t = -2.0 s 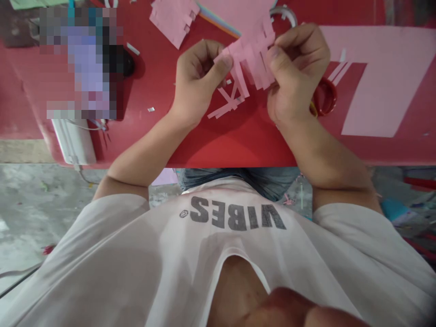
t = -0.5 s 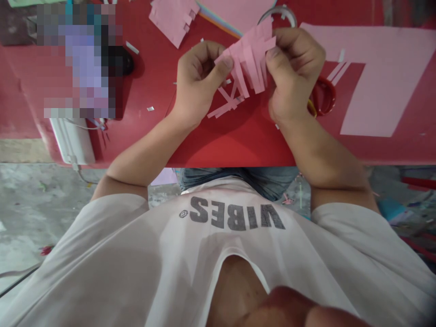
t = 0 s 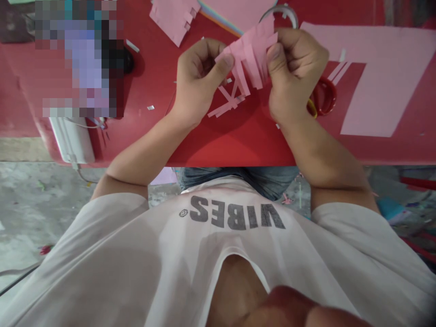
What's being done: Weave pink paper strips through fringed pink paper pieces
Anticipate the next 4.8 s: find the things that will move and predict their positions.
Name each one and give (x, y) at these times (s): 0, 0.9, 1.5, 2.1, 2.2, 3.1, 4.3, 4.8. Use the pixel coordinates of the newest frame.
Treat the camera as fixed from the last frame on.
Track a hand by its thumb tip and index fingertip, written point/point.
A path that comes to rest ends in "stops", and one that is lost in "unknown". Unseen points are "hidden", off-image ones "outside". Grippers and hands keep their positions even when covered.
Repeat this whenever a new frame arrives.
pink woven fringed paper piece: (252, 53) (250, 56) (250, 60) (251, 64) (251, 65) (250, 70) (249, 68) (249, 71)
left hand: (235, 52)/(232, 65) (237, 54)/(232, 70) (235, 54)/(231, 67) (238, 54)/(227, 71) (237, 55)/(227, 71) (234, 60)/(228, 72) (244, 77)/(245, 55) (235, 84)/(246, 53)
right hand: (278, 41)/(261, 46) (276, 55)/(297, 8) (256, 68)/(270, 18) (263, 72)/(264, 32) (259, 79)/(264, 33) (257, 87)/(262, 42) (260, 80)/(268, 43) (258, 91)/(267, 45)

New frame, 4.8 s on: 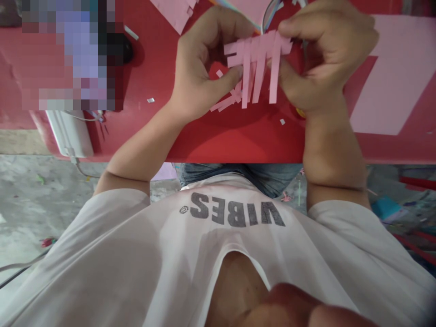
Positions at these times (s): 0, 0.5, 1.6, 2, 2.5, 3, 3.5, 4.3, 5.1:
pink woven fringed paper piece: (258, 60) (256, 66) (249, 71) (252, 70) (252, 72) (251, 73) (251, 72) (250, 75) (245, 66)
left hand: (243, 73)/(255, 39) (234, 85)/(250, 42) (250, 58)/(258, 56) (247, 81)/(253, 50) (241, 62)/(244, 52) (253, 63)/(259, 57) (208, 80)/(239, 49) (240, 62)/(238, 48) (237, 65)/(237, 44)
right hand: (266, 82)/(278, 31) (260, 91)/(271, 37) (258, 78)/(256, 55) (253, 80)/(263, 47) (259, 74)/(264, 49) (255, 82)/(262, 50) (260, 71)/(264, 49) (250, 85)/(257, 57) (261, 62)/(254, 67)

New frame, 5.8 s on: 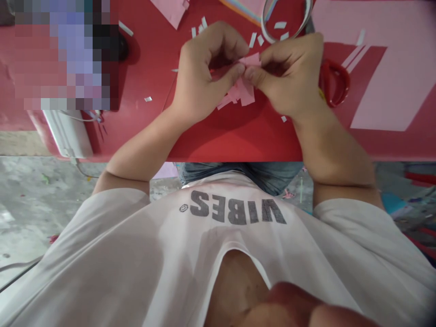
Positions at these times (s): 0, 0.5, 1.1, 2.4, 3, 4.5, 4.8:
pink woven fringed paper piece: (245, 78) (246, 68) (247, 67) (248, 73) (248, 75) (243, 86) (240, 88)
left hand: (231, 76)/(242, 60) (244, 52)/(243, 45) (244, 49)/(241, 46) (245, 56)/(240, 54) (244, 46)/(246, 63) unknown
right hand: (240, 80)/(257, 84) (255, 67)/(267, 21) (262, 59)/(257, 38) (261, 56)/(252, 50) (260, 58)/(252, 52) (259, 100)/(235, 57) (251, 89)/(236, 58)

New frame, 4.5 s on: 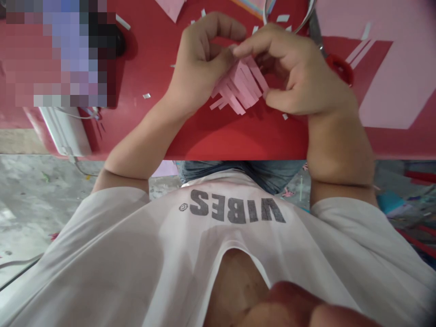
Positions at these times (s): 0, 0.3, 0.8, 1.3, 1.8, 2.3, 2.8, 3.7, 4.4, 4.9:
pink woven fringed paper piece: (244, 82) (241, 84) (242, 87) (252, 55) (256, 53) (255, 55) (255, 57) (251, 66) (255, 68) (254, 70)
right hand: (260, 97)/(236, 51) (252, 85)/(237, 52) (243, 79)/(241, 58) (284, 38)/(280, 21) (286, 43)/(289, 18) (292, 45)/(286, 19) (279, 64)/(282, 26) (269, 58)/(280, 29) (265, 70)/(270, 39) (265, 87)/(275, 38)

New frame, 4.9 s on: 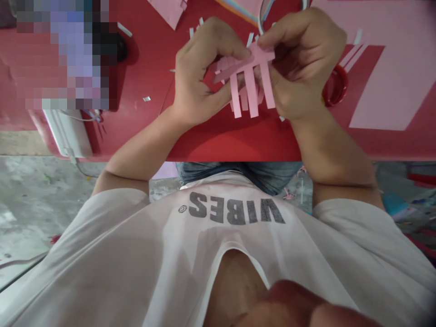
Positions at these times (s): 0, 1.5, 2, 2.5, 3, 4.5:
pink woven fringed paper piece: (247, 73) (245, 72) (244, 63) (242, 56) (246, 60) (240, 91)
white tape roll: (283, 11) (283, 11) (283, 11) (283, 11) (283, 11) outside
left hand: (235, 109)/(248, 63) (243, 55)/(244, 40) (231, 51)/(230, 44) (242, 77)/(243, 72) (236, 59)/(234, 41) (241, 73)/(249, 13)
right hand: (257, 89)/(266, 43) (249, 94)/(256, 51) (260, 73)/(269, 16) (256, 60)/(253, 64) (242, 61)/(263, 84) (278, 28)/(280, 22)

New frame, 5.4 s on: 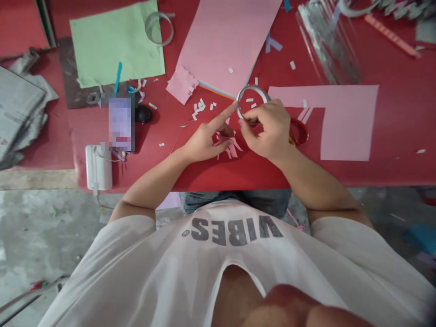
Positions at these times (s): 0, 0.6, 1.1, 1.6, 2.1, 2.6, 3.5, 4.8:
pink woven fringed paper piece: (230, 144) (235, 149) (233, 156) (234, 152) (234, 154) (232, 152) (232, 148) (231, 145)
white tape roll: (253, 103) (253, 102) (254, 99) (255, 96) (253, 98) (251, 105) (250, 105) (240, 114)
left hand: (232, 148)/(235, 102) (233, 148)/(238, 117) (230, 149)/(238, 107) (231, 145)/(237, 107) (233, 150)/(238, 110) (231, 150)/(235, 115) (235, 147)/(239, 112) (234, 144)/(235, 125)
right hand: (244, 121)/(245, 125) (244, 119)/(248, 124) (241, 119)/(243, 123) (243, 116)/(247, 119) (242, 117)/(244, 120) (241, 121)/(244, 125) (242, 120)/(245, 124) (234, 127)/(243, 128)

